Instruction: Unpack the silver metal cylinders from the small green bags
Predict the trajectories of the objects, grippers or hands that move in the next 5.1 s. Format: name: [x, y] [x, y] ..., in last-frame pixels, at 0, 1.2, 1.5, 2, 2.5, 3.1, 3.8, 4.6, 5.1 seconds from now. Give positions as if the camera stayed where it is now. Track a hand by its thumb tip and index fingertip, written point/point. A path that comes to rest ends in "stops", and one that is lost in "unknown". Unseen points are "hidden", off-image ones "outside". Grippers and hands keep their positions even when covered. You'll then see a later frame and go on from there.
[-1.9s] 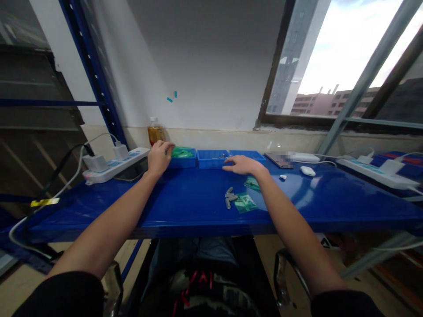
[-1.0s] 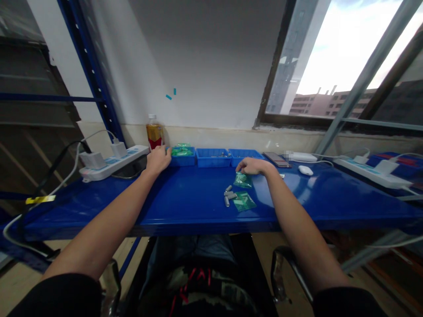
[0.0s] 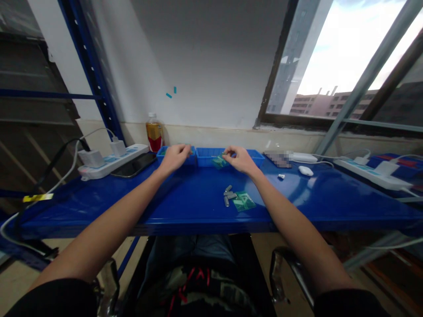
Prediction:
small green plastic bag: [219, 162] [212, 159] [211, 158] [207, 167] [204, 168] [203, 162] [174, 148] hidden hidden
silver metal cylinder: [229, 188] [229, 188] [229, 188] [229, 188] [229, 188] [229, 188] [229, 188] [215, 169] [213, 162]
left hand: [191, 145]/[191, 156] [209, 160]/[213, 156] [212, 159]/[211, 154] [208, 157]/[207, 158] [206, 159]/[205, 161] [202, 152]/[201, 154] [172, 145]/[173, 143] [206, 162]/[210, 157] [212, 164]/[210, 167]
right hand: [224, 157]/[223, 157] [210, 158]/[209, 150] [212, 157]/[210, 149] [210, 161]/[211, 154] [209, 162]/[205, 158] [206, 170]/[210, 174] [219, 177]/[219, 173] [216, 168]/[214, 170] [213, 160]/[214, 161]

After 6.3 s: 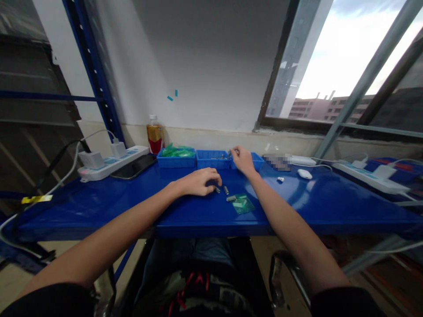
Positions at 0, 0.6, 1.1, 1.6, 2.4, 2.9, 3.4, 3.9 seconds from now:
silver metal cylinder: [217, 189] [210, 167] [207, 165] [208, 162] [229, 152] hidden hidden hidden
silver metal cylinder: [226, 190] [226, 190] [226, 190] [226, 190] [221, 189] [212, 176] [203, 165] [208, 163]
left hand: [215, 188]/[220, 187] [212, 170]/[209, 170] [210, 163]/[206, 166] [206, 159]/[204, 168] [223, 193]/[225, 192] [219, 190]/[218, 190] [204, 160]/[202, 162] [210, 167]/[208, 163]
right hand: [231, 150]/[231, 152] [218, 165]/[215, 162] [208, 169]/[208, 170] [209, 167]/[208, 159] [230, 151]/[231, 154] [233, 149]/[234, 154] [207, 172]/[206, 166] [212, 161]/[212, 167]

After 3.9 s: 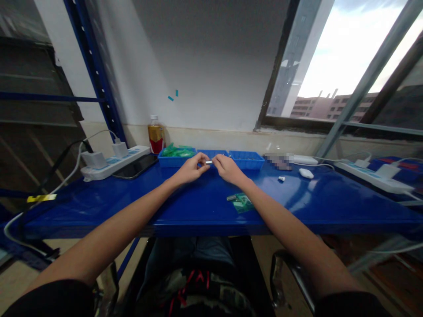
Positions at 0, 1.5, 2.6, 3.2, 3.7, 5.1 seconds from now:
small green plastic bag: [243, 203] [243, 203] [243, 203] [243, 203] [218, 172] [207, 158]
silver metal cylinder: [208, 162] [232, 149] hidden hidden hidden hidden
silver metal cylinder: [231, 198] [221, 191] [210, 162] [231, 149] [228, 148] hidden
left hand: [210, 166]/[209, 162] [217, 191]/[226, 193] [209, 163]/[209, 164] [239, 199]/[233, 186] [215, 175]/[217, 172] [206, 155]/[205, 150]
right hand: [212, 160]/[213, 166] [230, 148]/[232, 154] [211, 163]/[213, 167] [232, 147]/[234, 150] [228, 148]/[229, 150] [215, 162]/[206, 162]

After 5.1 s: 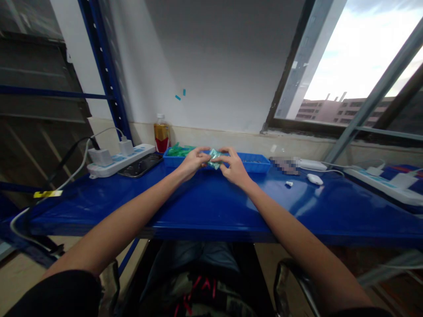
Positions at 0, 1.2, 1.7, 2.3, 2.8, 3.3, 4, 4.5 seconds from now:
blue plastic tray: [217, 161] [217, 161] [217, 161] [217, 161] [218, 158] [227, 167] [226, 164] [220, 160]
left hand: [213, 157]/[212, 151] [177, 146]/[173, 150] [199, 157]/[200, 154] [196, 159]/[197, 149] [234, 163]/[228, 160] [228, 166]/[224, 166] [225, 176]/[219, 165] [217, 153]/[214, 152]
right hand: [221, 164]/[213, 164] [257, 146]/[254, 147] [247, 158]/[245, 160] [235, 160]/[234, 156] [258, 159]/[258, 167] [265, 164]/[267, 166] [270, 160]/[267, 159] [266, 161]/[263, 160]

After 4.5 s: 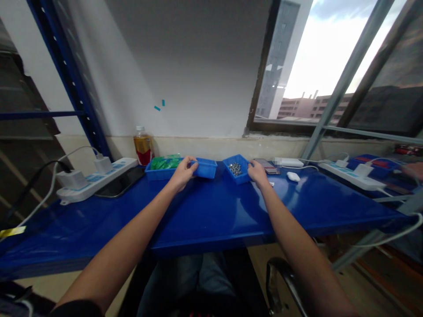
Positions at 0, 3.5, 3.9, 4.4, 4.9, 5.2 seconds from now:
blue plastic tray: [204, 168] [203, 165] [200, 155] [208, 153] [208, 160] [206, 160]
left hand: [199, 163]/[197, 163] [205, 173]/[198, 157] [201, 154]/[191, 144] [199, 141]/[194, 144] [203, 154]/[192, 148] [212, 163]/[214, 158]

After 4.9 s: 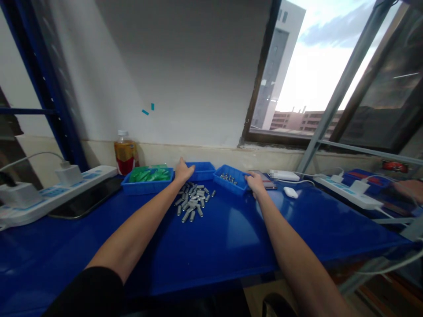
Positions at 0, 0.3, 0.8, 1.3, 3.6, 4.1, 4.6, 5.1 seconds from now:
blue plastic tray: [231, 180] [228, 179] [218, 182] [210, 179] [232, 183] stops
bunch of green plastic bags: [149, 174] [149, 174] [149, 174] [149, 174] hidden hidden hidden [191, 183]
left hand: [194, 165]/[182, 157] [203, 176]/[205, 170] [208, 197]/[207, 192] [208, 197]/[206, 192] unknown
right hand: [245, 177]/[242, 174] [243, 172]/[241, 170] [232, 174]/[230, 171] [224, 175]/[221, 171] [256, 168]/[253, 167] [252, 167]/[250, 166] [249, 165]/[246, 164] [240, 165]/[236, 166]

